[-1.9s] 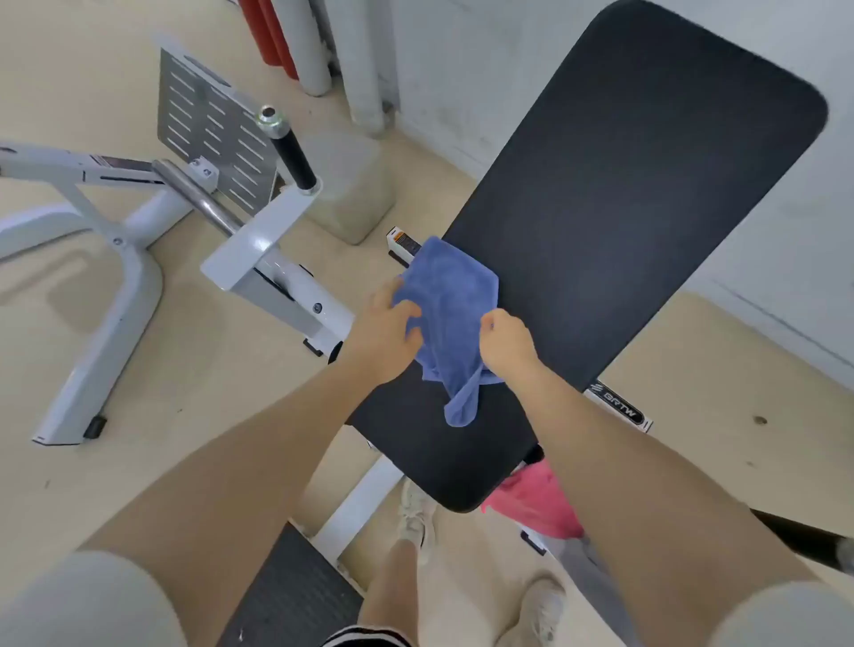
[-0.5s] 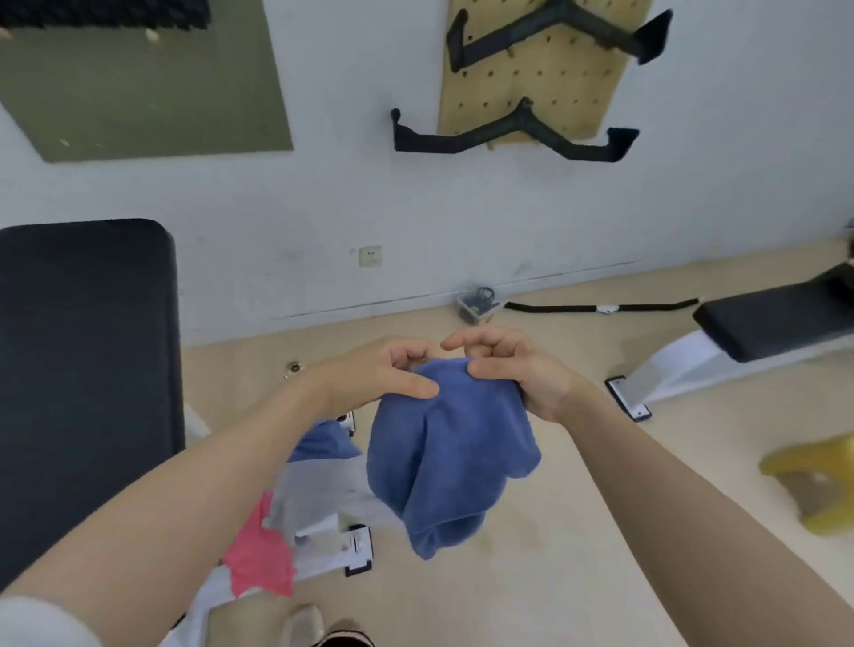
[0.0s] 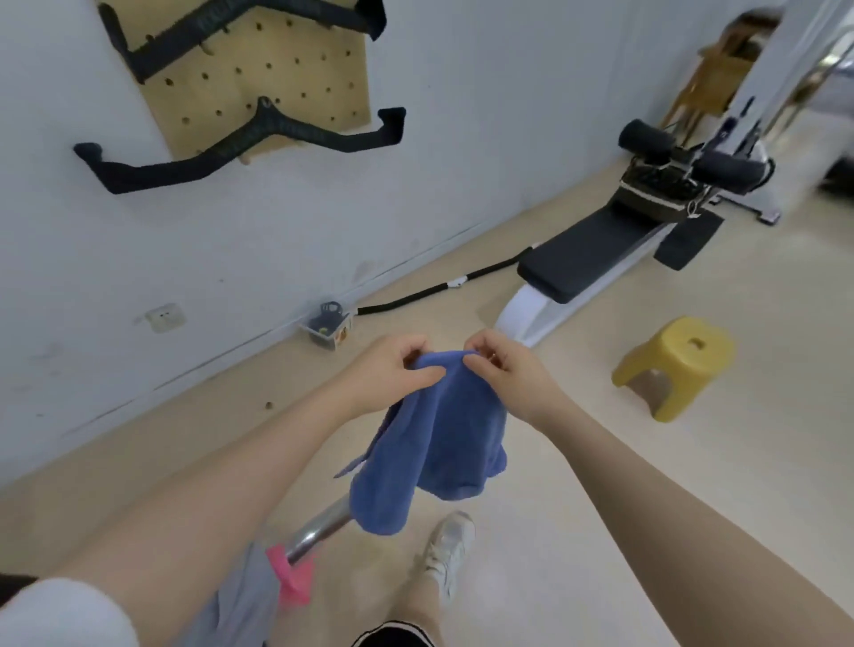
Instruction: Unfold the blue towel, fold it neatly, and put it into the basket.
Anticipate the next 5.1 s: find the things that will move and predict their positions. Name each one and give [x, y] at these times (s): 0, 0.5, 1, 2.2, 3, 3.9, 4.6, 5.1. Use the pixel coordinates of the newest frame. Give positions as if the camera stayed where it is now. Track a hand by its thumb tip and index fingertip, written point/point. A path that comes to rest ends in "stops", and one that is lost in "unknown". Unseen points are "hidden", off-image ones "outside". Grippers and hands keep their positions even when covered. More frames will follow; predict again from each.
blue towel: [434, 434] [577, 259] [688, 218] [610, 183] [621, 236] [610, 248] [596, 261] [591, 238]
left hand: [439, 372]/[421, 373] [578, 227]/[581, 232] [677, 180]/[679, 186] [601, 201]/[599, 202] [637, 262]/[628, 265] [571, 238]/[572, 244] [567, 266]/[566, 270] [558, 288]/[547, 287]
right hand: [467, 354]/[464, 362] [613, 216]/[610, 220] [708, 187]/[704, 193] [626, 182]/[635, 178] [642, 243]/[649, 242] [566, 236]/[566, 238] [548, 246]/[543, 244] [546, 253]/[533, 249]

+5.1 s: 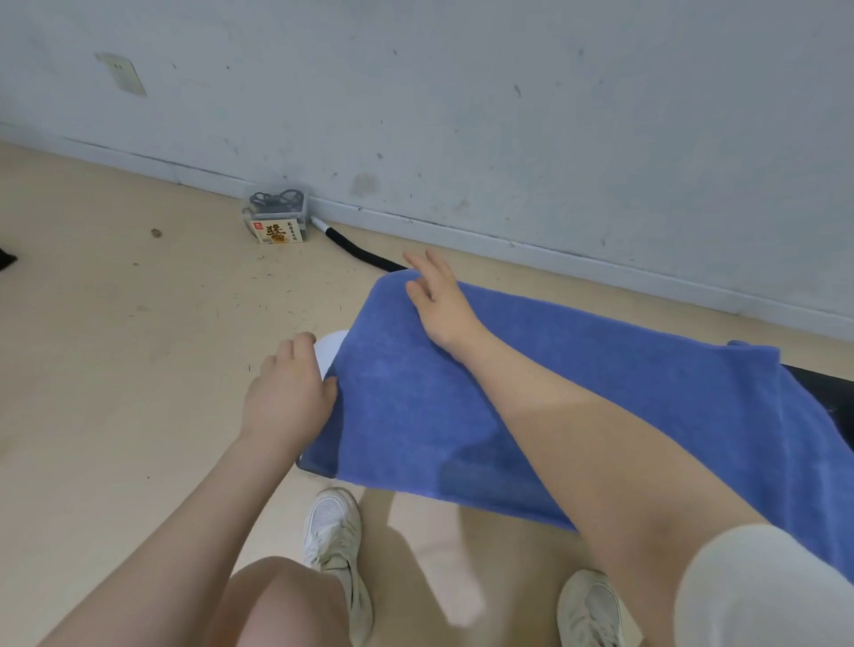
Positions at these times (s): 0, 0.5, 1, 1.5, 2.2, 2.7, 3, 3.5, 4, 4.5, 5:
blue towel: [600, 374] [515, 392] [590, 422] [584, 411] [571, 405] [592, 425] [594, 427] [579, 415] [505, 383] [488, 374] [558, 412]
left hand: [322, 371]/[306, 344] [663, 405]/[666, 379] [818, 499]/[787, 418] [771, 429]/[759, 377] [737, 424]/[721, 378] [731, 546]/[718, 484] [688, 532]/[674, 450] [601, 473]/[613, 425] [337, 416]/[339, 391] [366, 412]/[359, 423] [543, 410]/[551, 411]
right hand: [411, 285]/[403, 257] [832, 441]/[810, 406] outside [840, 440]/[844, 400] outside outside outside [706, 442]/[725, 466] [438, 402]/[415, 369] [450, 412]/[446, 414] [562, 411]/[569, 412]

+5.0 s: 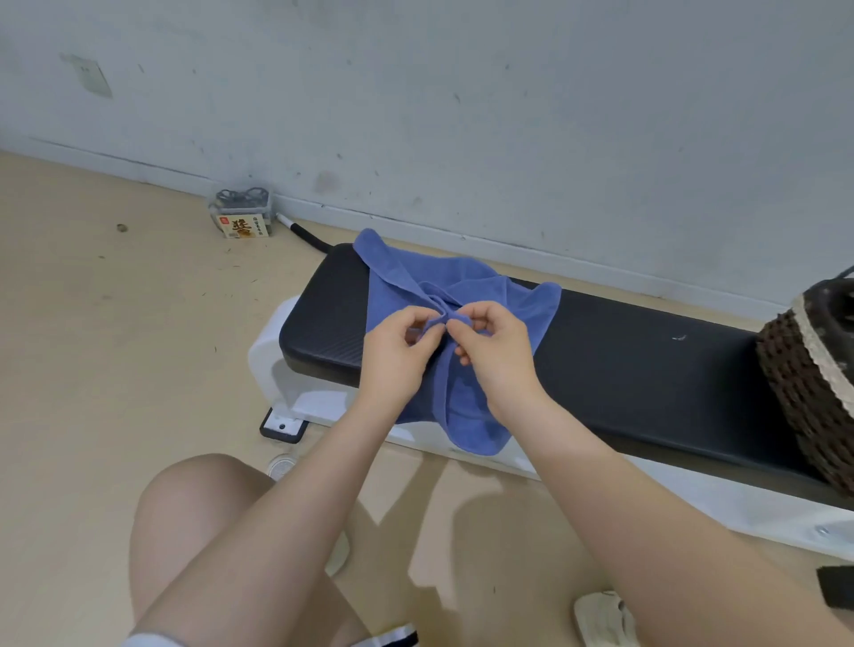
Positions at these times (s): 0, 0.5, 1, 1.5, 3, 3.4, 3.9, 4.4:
blue towel: [450, 320] [464, 319] [464, 318] [484, 335] [644, 191] [591, 258] [567, 337] [591, 390]
left hand: [440, 320]/[446, 321] [452, 330]/[458, 323] [454, 332]/[469, 331] [441, 262]/[455, 265] [518, 48]/[544, 31] [465, 227]/[486, 233] [439, 345]/[444, 340] [475, 353]/[475, 366]
right hand: [452, 319]/[455, 317] [466, 332]/[459, 330] [471, 335]/[450, 330] [493, 376]/[494, 386] [853, 139]/outside [741, 302]/[721, 284] [672, 417]/[659, 401] [731, 418]/[709, 416]

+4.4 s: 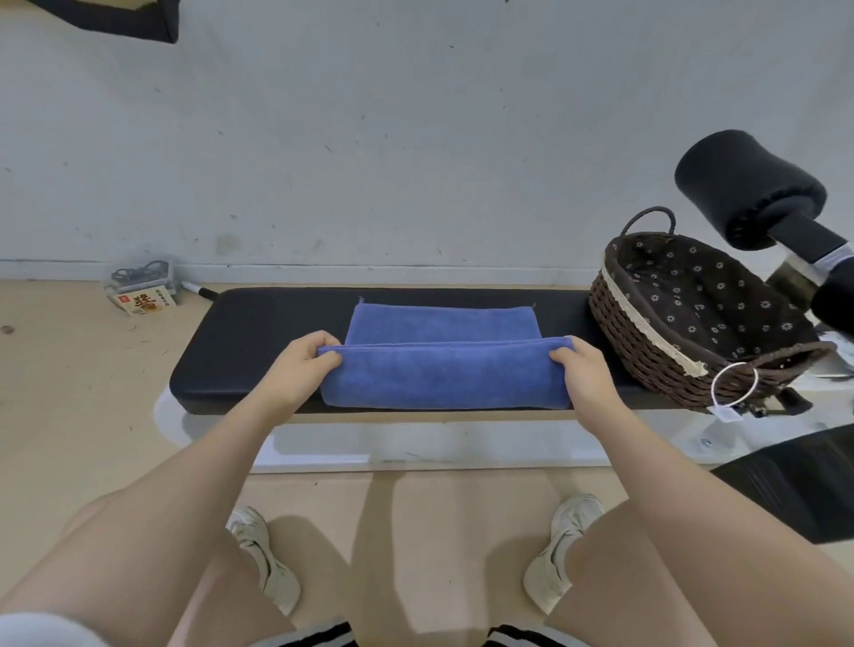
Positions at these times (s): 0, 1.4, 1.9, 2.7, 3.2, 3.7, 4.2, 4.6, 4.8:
blue towel: [444, 360] [462, 335] [445, 345] [466, 340] [457, 337] [411, 332] [419, 346] [425, 344] [429, 341]
left hand: [340, 352]/[342, 363] [420, 330]/[418, 311] [395, 353]/[372, 314] [462, 354]/[457, 321] [455, 337]/[440, 301] [394, 324]/[401, 330] [389, 334]/[401, 316] [419, 362]/[410, 321] [428, 365]/[422, 321]
right hand: [554, 355]/[542, 359] [425, 327]/[425, 303] [492, 351]/[507, 324] [534, 336]/[534, 331] [481, 297]/[481, 277] [422, 316]/[420, 298] [413, 368]/[459, 313] [452, 338]/[464, 344] [445, 349]/[452, 348]

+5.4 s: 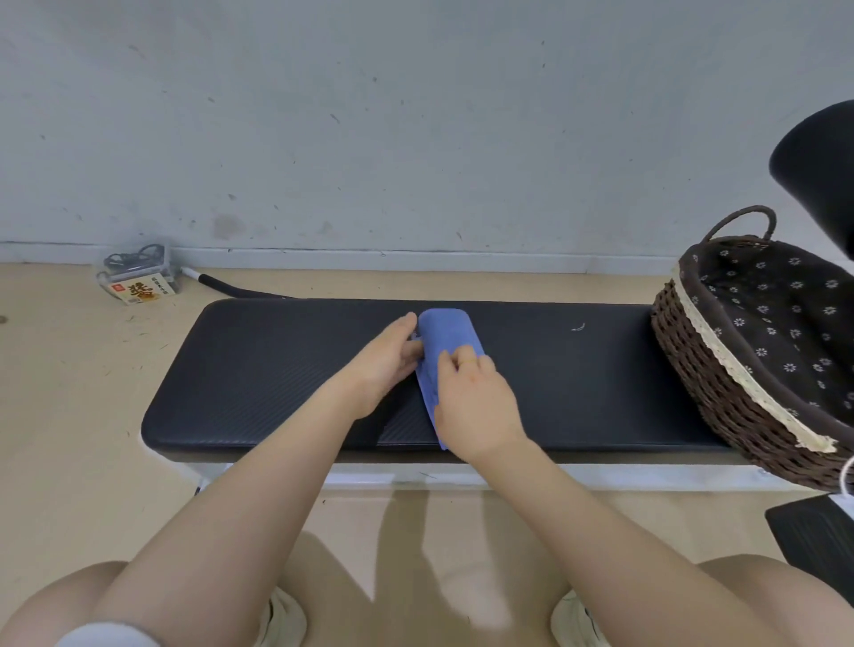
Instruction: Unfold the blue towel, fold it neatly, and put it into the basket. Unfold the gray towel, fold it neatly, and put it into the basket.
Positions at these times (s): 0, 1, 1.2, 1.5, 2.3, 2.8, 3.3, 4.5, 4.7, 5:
blue towel: [446, 350] [489, 416] [599, 391] [790, 325] outside [853, 259] outside hidden hidden hidden
left hand: [422, 323]/[439, 337] [447, 380]/[448, 361] [484, 358]/[485, 338] [611, 303]/[619, 276] [744, 270]/[746, 236] [719, 320]/[711, 330] [719, 299]/[691, 306] outside unknown
right hand: [439, 385]/[445, 350] [454, 430]/[482, 427] [514, 401]/[530, 380] [718, 340]/[679, 285] [807, 271]/[814, 268] [764, 295]/[795, 286] [769, 301]/[742, 301] outside outside unknown

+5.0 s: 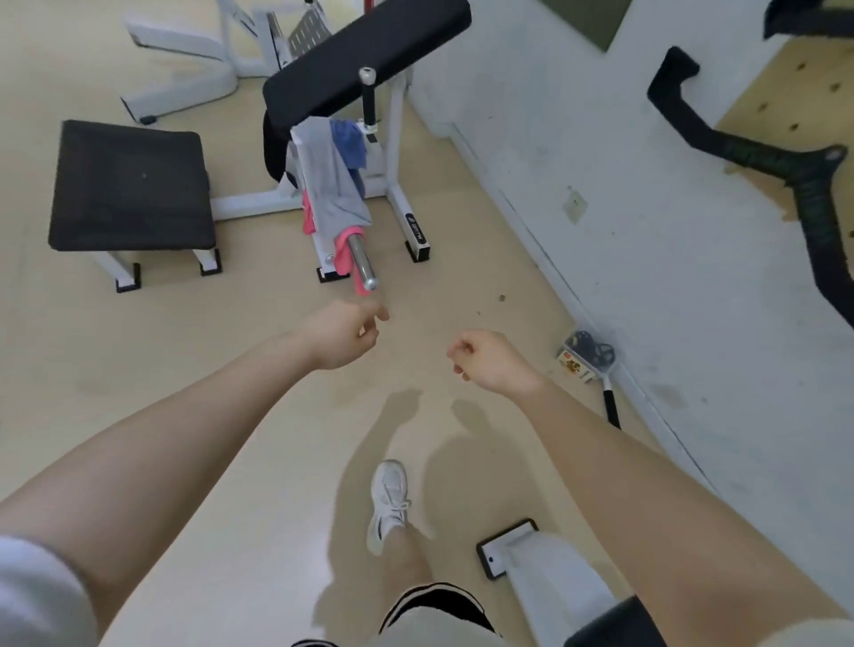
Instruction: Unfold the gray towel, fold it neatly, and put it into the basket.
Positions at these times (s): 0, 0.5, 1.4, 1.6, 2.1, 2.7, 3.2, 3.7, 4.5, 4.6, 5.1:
gray towel: [327, 180] [327, 180] [334, 181] [330, 186] [328, 166] [337, 120] [372, 242] [435, 423] outside outside outside
left hand: [373, 322]/[386, 310] [261, 121]/[273, 122] [278, 46]/[288, 58] [280, 64]/[284, 77] [285, 54]/[292, 66] outside [330, 98]/[331, 109] [474, 327]/[463, 328] outside outside outside
right hand: [456, 351]/[452, 367] [339, 148]/[337, 159] [325, 102]/[319, 106] [324, 121]/[336, 129] [316, 87]/[310, 89] outside [328, 97]/[313, 83] [468, 326]/[470, 337] outside outside outside

